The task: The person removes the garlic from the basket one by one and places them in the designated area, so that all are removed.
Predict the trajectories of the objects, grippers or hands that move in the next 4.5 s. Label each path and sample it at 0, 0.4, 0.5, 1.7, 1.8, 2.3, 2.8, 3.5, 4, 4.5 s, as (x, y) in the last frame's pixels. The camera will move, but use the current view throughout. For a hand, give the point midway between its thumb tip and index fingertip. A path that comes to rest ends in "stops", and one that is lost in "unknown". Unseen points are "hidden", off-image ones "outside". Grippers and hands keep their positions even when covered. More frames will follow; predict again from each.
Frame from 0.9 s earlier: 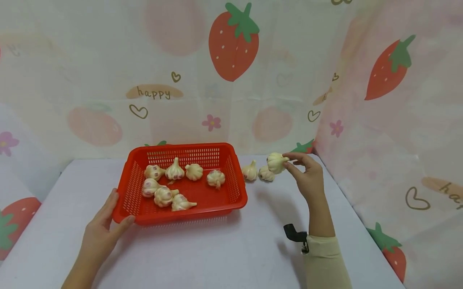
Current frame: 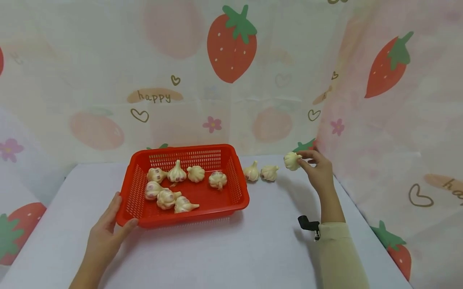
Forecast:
white garlic bulb: (292, 161) (292, 163) (291, 163) (286, 174) stops
right hand: (290, 155) (289, 156) (288, 157) (281, 165) (280, 165) (278, 165) (279, 164) (279, 156) (260, 140) (226, 133)

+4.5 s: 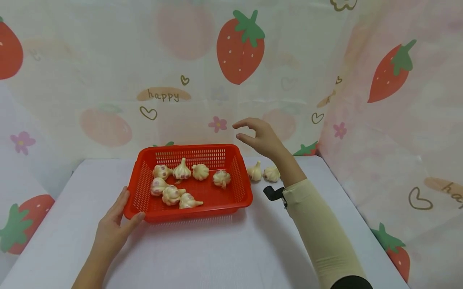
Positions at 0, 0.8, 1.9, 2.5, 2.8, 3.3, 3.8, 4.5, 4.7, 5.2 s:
white garlic bulb: (200, 172) (200, 172) (200, 172) (200, 172) (198, 171) (200, 161) (207, 157) (224, 160) (234, 161) (254, 163)
right hand: (232, 133) (198, 143) (195, 163) (193, 166) (191, 163) (194, 153) (201, 148) (219, 150) (228, 151) (248, 153)

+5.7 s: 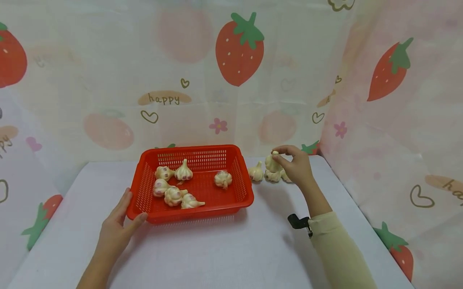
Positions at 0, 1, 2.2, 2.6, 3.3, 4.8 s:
white garlic bulb: (273, 162) (303, 157) (305, 169) stops
right hand: (267, 153) (297, 150) (300, 161) (299, 163) (300, 161) (265, 157)

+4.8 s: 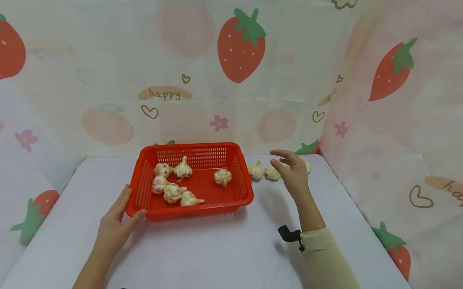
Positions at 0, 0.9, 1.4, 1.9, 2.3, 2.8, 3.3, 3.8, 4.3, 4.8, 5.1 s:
right hand: (265, 156) (219, 166) (202, 171) (195, 174) (195, 180) (193, 188) (194, 194) stops

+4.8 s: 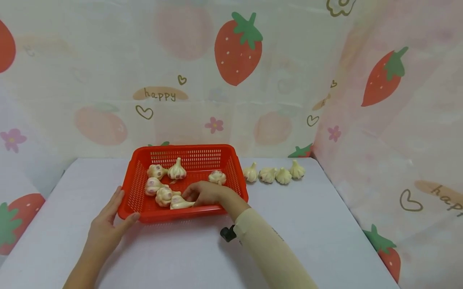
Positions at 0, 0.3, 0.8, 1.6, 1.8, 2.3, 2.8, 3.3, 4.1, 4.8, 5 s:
long-stemmed white garlic bulb: (179, 203) (179, 203) (182, 202) (185, 202) (186, 200) (193, 192) (225, 189) (238, 188) (252, 181) (263, 177) (268, 175)
right hand: (187, 200) (188, 200) (186, 193) (185, 192) (186, 190) (197, 182) (229, 178) (242, 177) (256, 172) (267, 168) (272, 167)

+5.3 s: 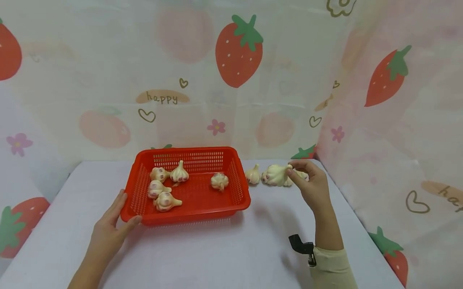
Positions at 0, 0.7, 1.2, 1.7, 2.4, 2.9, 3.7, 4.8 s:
long-stemmed white garlic bulb: (277, 175) (293, 171) (301, 170) (312, 169) (321, 171) (321, 172) (322, 171) (320, 174)
right hand: (281, 166) (295, 164) (304, 164) (313, 164) (320, 165) (320, 166) stops

